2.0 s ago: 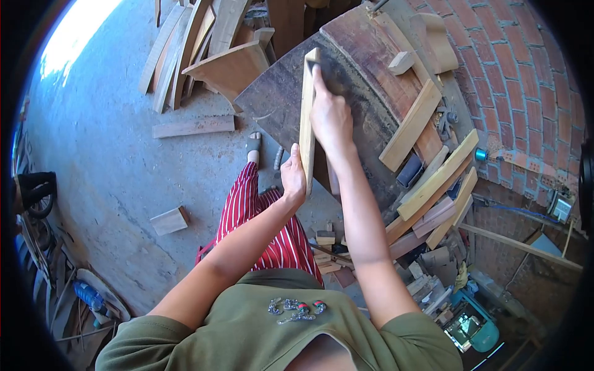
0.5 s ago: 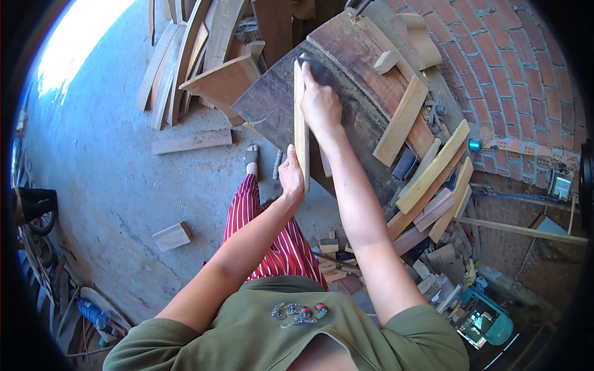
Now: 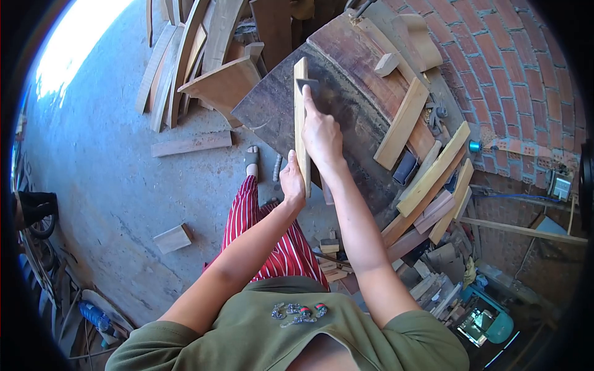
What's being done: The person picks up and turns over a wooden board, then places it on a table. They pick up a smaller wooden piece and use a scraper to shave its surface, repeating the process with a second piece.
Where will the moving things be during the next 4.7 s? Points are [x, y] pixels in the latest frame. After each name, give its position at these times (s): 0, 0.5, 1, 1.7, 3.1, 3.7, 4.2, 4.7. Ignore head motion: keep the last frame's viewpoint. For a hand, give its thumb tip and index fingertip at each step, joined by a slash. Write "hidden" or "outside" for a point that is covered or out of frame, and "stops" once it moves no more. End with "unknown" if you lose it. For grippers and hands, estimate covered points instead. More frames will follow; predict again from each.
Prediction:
metal scraper with dark handle: [311, 102] [313, 139] [313, 118] [314, 107] [311, 93] [311, 95] [309, 93] [310, 102]
right hand: [311, 117]/[309, 89] [309, 157]/[310, 125] [309, 133]/[313, 102] [309, 123]/[312, 92] [312, 110]/[309, 80] [310, 110]/[309, 80] [310, 107]/[309, 77] [311, 111]/[307, 84]

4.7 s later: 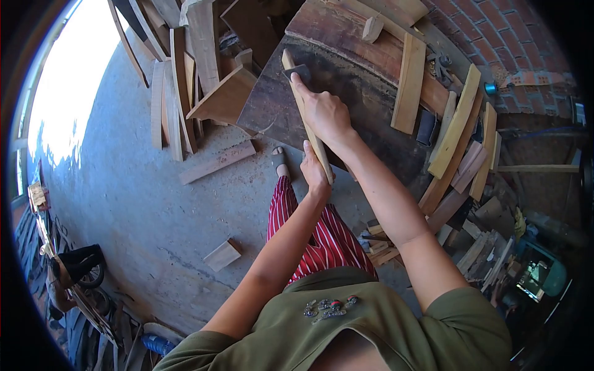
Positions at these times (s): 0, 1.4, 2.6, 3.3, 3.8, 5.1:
metal scraper with dark handle: [305, 89] [299, 70] [301, 84] [297, 73] [297, 70] [302, 73]
right hand: [309, 98]/[296, 74] [301, 78]/[288, 56] [307, 97]/[293, 74] [302, 84]/[289, 59] [303, 85]/[290, 56] [304, 85]/[295, 57]

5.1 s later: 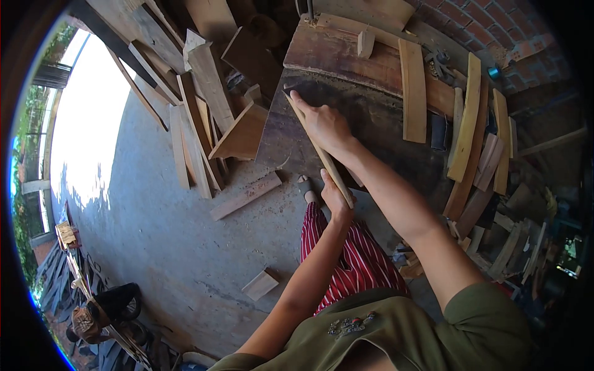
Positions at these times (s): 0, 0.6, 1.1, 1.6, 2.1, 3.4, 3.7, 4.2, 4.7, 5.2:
light wooden board: [318, 148] [318, 148] [318, 146] [319, 148] [317, 147] [355, 214] [388, 229] [382, 165] [365, 140] [371, 149]
metal scraper with dark handle: [305, 106] [297, 99] [307, 114] [296, 102] [305, 114] hidden [417, 167] stops
left hand: [321, 170]/[341, 181] [320, 170]/[340, 182] [320, 171]/[340, 182] [321, 171]/[340, 181] [321, 170]/[340, 180] [313, 244]/[330, 250] [264, 225]/[330, 243] [364, 137]/[379, 143] [354, 166]/[376, 175] [386, 136]/[422, 123]
right hand: [310, 116]/[295, 91] [303, 110]/[287, 85] [315, 126]/[299, 104] [301, 108]/[284, 87] [314, 126]/[296, 104] [438, 137]/[427, 115] [471, 194]/[445, 202] [402, 225]/[407, 199] [360, 199]/[377, 174] [358, 299]/[356, 292]

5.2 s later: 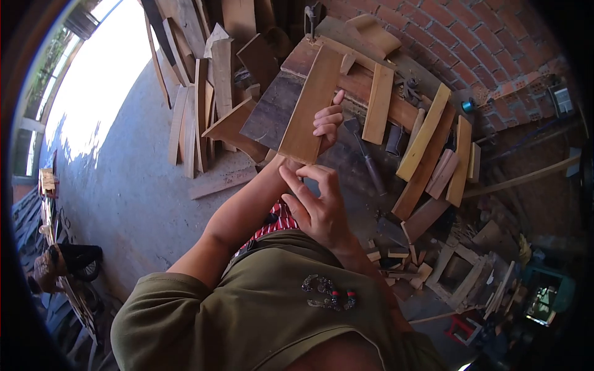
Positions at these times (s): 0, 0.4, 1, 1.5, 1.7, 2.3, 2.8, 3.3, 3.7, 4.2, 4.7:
light wooden board: [312, 105] [308, 119] [311, 170] [331, 135] [302, 151] [291, 146] [289, 145] [287, 136] [284, 133] [287, 134] [287, 137]
metal scraper with dark handle: [365, 153] [365, 153] [365, 153] [365, 153] [365, 153] [352, 139] [309, 181] [287, 156] [288, 158] [289, 158] [278, 133]
left hand: [323, 99]/[346, 92] [323, 106]/[348, 95] [303, 173]/[315, 189] [321, 151]/[331, 164] [299, 168]/[312, 183] [287, 155]/[301, 170] [286, 158]/[302, 165] [298, 162]/[304, 162] [291, 152]/[300, 158] [295, 157]/[302, 156] [292, 159]/[302, 158]
right hand: [286, 200]/[281, 174] [334, 210]/[331, 196] [323, 192]/[327, 182] [323, 174]/[329, 174] [305, 200]/[314, 187] [354, 145]/[359, 133] [314, 191]/[314, 167] [295, 167]/[287, 148] [295, 169]/[286, 148] [295, 168]/[286, 147] [288, 150]/[278, 128]

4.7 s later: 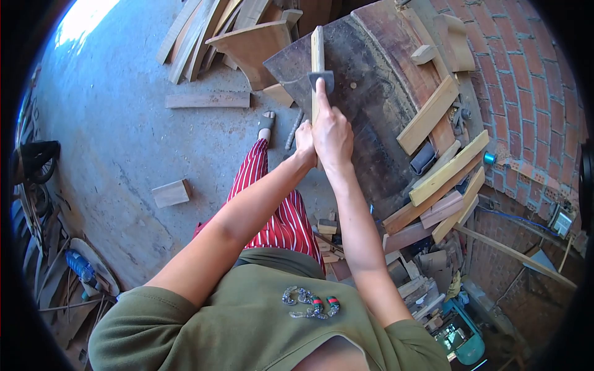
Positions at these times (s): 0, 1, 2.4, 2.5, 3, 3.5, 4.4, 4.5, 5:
metal scraper with dark handle: [324, 96] [325, 117] [328, 99] [329, 118] [329, 147] [330, 110] [330, 110] [329, 133] [328, 130]
right hand: [322, 120]/[325, 88] [325, 135]/[327, 104] [326, 121]/[330, 87] [328, 136]/[330, 104] [329, 161]/[329, 130] [328, 131]/[329, 100] [326, 126]/[328, 94] [327, 145]/[328, 114] [326, 146]/[326, 115]

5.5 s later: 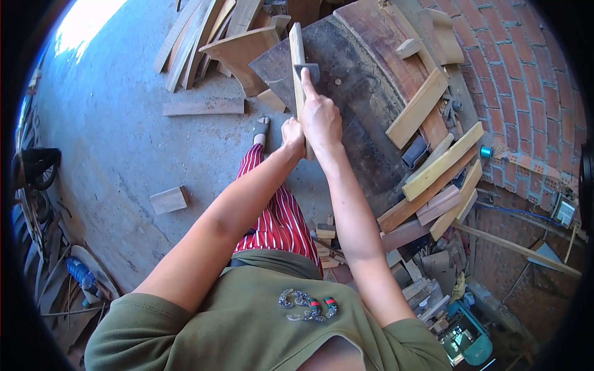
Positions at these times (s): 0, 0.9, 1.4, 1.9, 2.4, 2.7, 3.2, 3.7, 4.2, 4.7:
metal scraper with dark handle: [310, 89] [309, 121] [314, 88] [311, 105] [312, 79] [311, 75] [310, 95] [314, 72] [313, 84] [314, 78]
left hand: [304, 120]/[309, 128] [299, 117]/[302, 125] [291, 100]/[307, 109] [291, 100]/[304, 117] [288, 102]/[305, 115] [288, 103]/[306, 117] [288, 99]/[307, 115] [288, 103]/[306, 119] [291, 99]/[306, 118] [290, 99]/[310, 114]
right hand: [309, 105]/[310, 72] [308, 138]/[307, 105] [301, 102]/[312, 70] [305, 116]/[309, 88] [307, 92]/[312, 64] [305, 92]/[312, 61] [308, 104]/[310, 73] [310, 88]/[316, 59] [302, 104]/[314, 69] [302, 97]/[315, 59]

